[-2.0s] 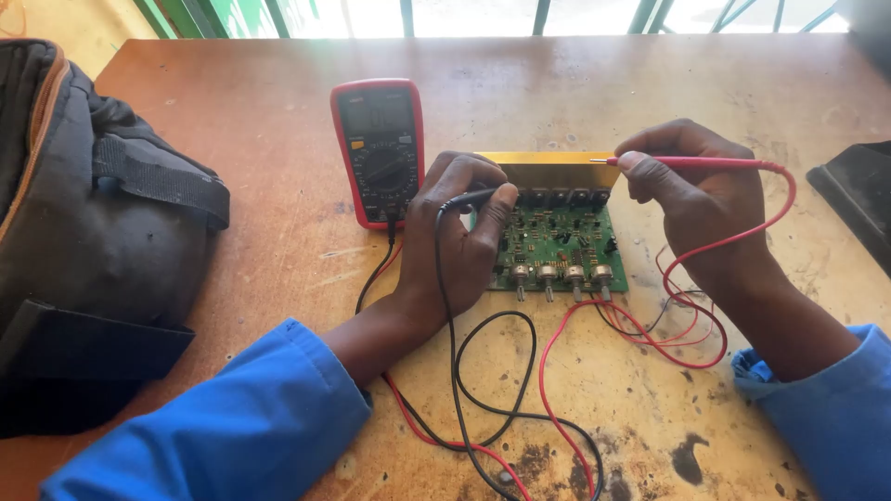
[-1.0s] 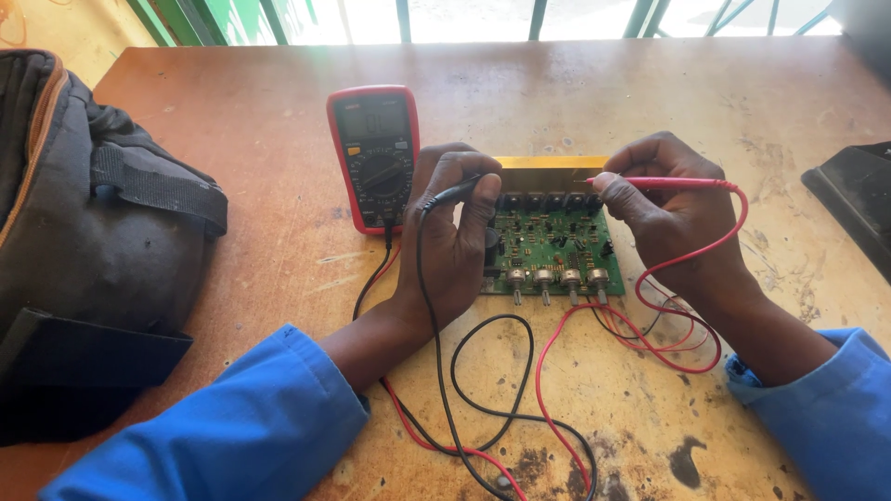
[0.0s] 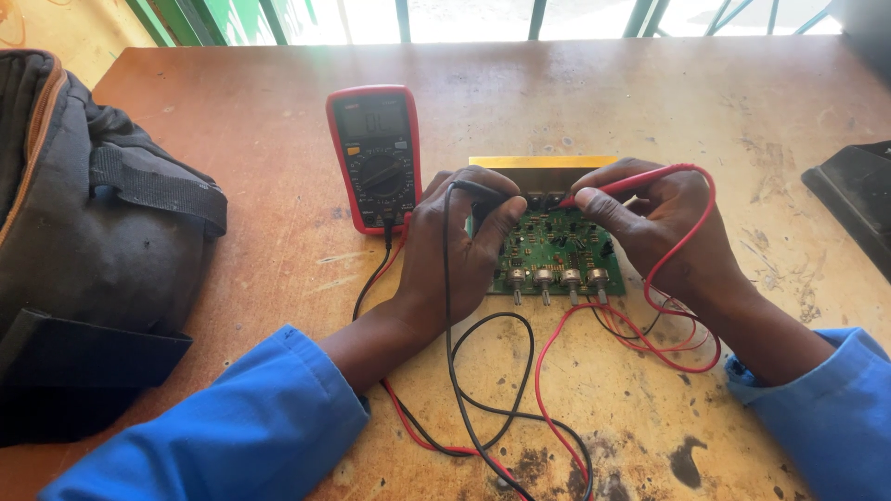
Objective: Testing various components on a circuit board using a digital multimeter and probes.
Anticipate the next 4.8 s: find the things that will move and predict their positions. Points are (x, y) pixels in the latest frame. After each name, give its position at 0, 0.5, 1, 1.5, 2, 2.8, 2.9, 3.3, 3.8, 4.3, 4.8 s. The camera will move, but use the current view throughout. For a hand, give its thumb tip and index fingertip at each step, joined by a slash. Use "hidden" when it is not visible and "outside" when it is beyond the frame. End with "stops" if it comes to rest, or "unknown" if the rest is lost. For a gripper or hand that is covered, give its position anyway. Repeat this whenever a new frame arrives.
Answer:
red multimeter probe: (621, 185) (606, 192) (606, 192) (609, 190) (608, 192) (658, 153) (691, 136) (654, 158) (656, 161) (636, 172) (618, 185)
black multimeter probe: (484, 192) (489, 205) (497, 206) (504, 215) (505, 216) (504, 220) (502, 221) (504, 222) (504, 223) (510, 217) (511, 225)
left hand: (520, 199)/(513, 206) (524, 210)/(522, 202) (530, 215)/(526, 211) (532, 222)/(530, 214) (531, 223)/(530, 215) (532, 223)/(530, 220) (531, 223)/(529, 222) (534, 223)/(531, 222) (534, 225)/(532, 221) (544, 221)/(541, 212) (544, 227)/(542, 214)
right hand: (577, 194)/(572, 199) (571, 194)/(559, 204) (572, 192)/(566, 214) (575, 190)/(569, 214) (574, 191)/(564, 221) (629, 148)/(613, 163) (666, 121)/(640, 145) (630, 148)/(606, 173) (626, 148)/(609, 181) (607, 168)/(595, 198) (585, 184)/(580, 207)

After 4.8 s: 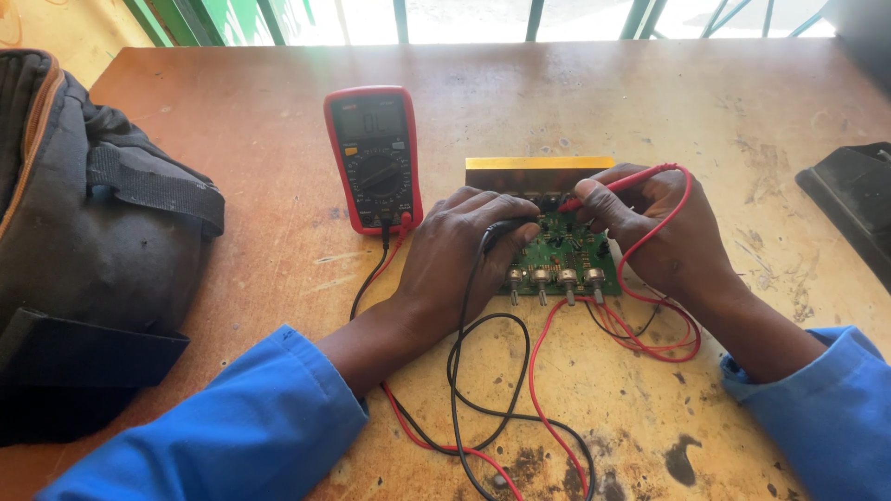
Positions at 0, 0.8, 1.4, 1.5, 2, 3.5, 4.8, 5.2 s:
red multimeter probe: (613, 186) (612, 191) (621, 190) (619, 184) (651, 164) (635, 187) (623, 184) (622, 187)
black multimeter probe: (507, 225) (508, 228) (508, 219) (491, 206) (458, 186) (497, 216) (503, 221) (503, 221)
left hand: (539, 228)/(537, 215) (537, 229)/(540, 219) (543, 222)/(546, 212) (530, 205)/(534, 198) (490, 179)/(495, 197) (524, 219)/(521, 221) (538, 229)/(531, 233) (536, 229)/(532, 233)
right hand: (580, 185)/(575, 208) (578, 188)/(573, 212) (587, 189)/(585, 215) (585, 177)/(583, 212) (620, 153)/(602, 188) (593, 179)/(599, 224) (588, 173)/(581, 215) (588, 174)/(581, 217)

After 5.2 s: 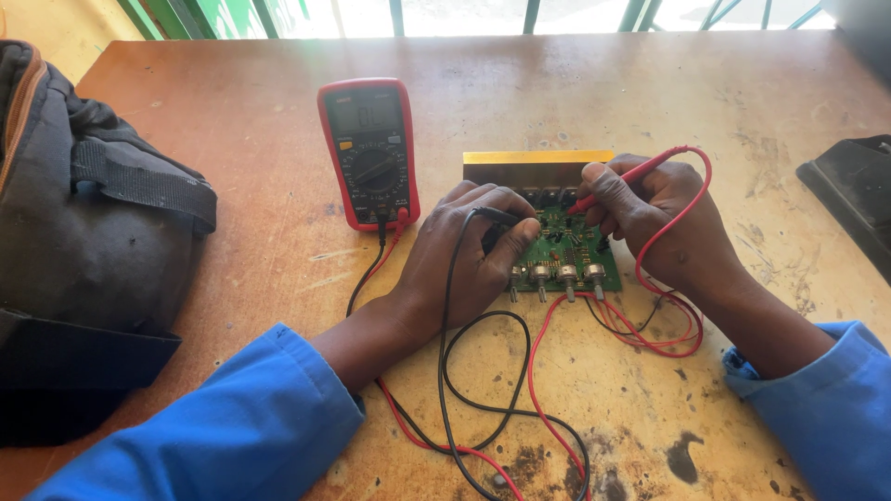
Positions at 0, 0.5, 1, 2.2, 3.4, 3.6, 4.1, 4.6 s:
green circuit board with gold heatsink: (540, 227) (538, 228) (555, 215) (557, 199) (555, 202) (552, 200) (559, 186) (540, 186)
red multimeter probe: (622, 180) (656, 160) (731, 124) (687, 165) (674, 161) (666, 161) (701, 156) (697, 149)
black multimeter probe: (501, 216) (502, 208) (498, 219) (508, 276) (503, 248) (493, 229) (457, 163) (436, 188)
left hand: (535, 223)/(531, 227) (529, 217)/(521, 226) (536, 218)/(534, 209) (552, 250)/(547, 229) (543, 233)/(538, 216) (533, 220)/(529, 203) (483, 153)/(490, 177) (489, 202)/(510, 186)
right hand: (588, 167)/(580, 211) (625, 135)/(603, 181) (695, 102)/(673, 114) (599, 184)/(606, 145) (609, 199)/(588, 153) (609, 196)/(594, 162) (637, 135)/(614, 178) (608, 148)/(642, 156)

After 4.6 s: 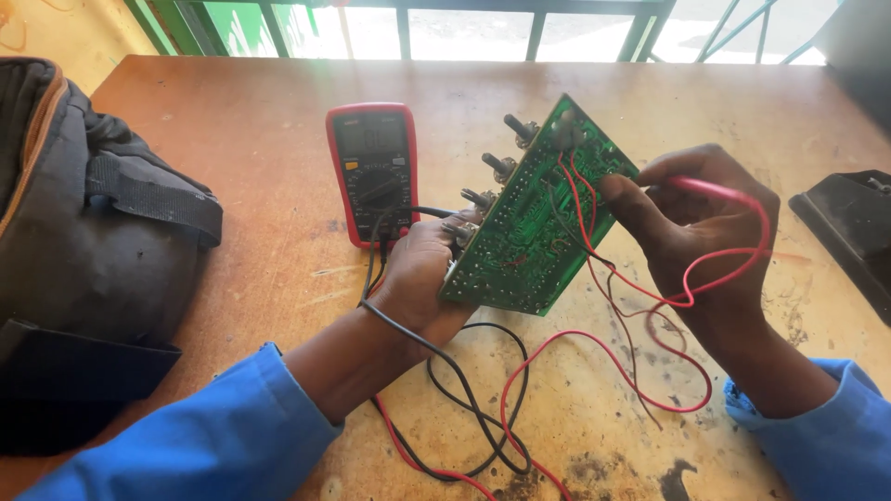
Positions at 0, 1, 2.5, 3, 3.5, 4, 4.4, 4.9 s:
green circuit board with gold heatsink: (540, 216) (542, 218) (527, 220) (512, 238) (511, 245) stops
red multimeter probe: (692, 186) (661, 184) (633, 224) (628, 221) (627, 215) (593, 236) (586, 236) (584, 234)
black multimeter probe: (439, 213) (433, 212) (467, 228) (482, 220) stops
left hand: (490, 228)/(511, 214) (467, 204)/(479, 209) (504, 231)/(496, 233) (511, 230)/(494, 234) (514, 232)/(500, 245) (516, 231)/(511, 238) stops
right hand: (606, 181)/(639, 190) (567, 247)/(623, 142) (571, 223)/(549, 227) (588, 213)/(581, 234) (583, 213)/(579, 225) (552, 246)/(543, 243) stops

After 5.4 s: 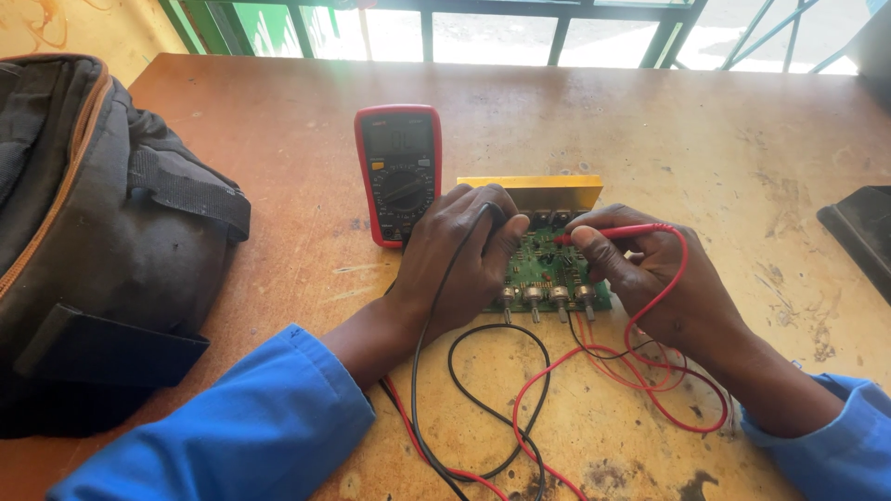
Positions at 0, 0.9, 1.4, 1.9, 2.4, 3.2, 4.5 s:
black multimeter probe: (496, 213) (500, 212) (507, 218) (513, 228) (508, 226) (493, 214) (502, 211)
left hand: (521, 218)/(506, 228) (525, 222)/(510, 233) (529, 226)/(515, 235) (535, 236)/(524, 239) (529, 233)/(517, 241) (514, 222)/(500, 236) (525, 221)/(507, 232)

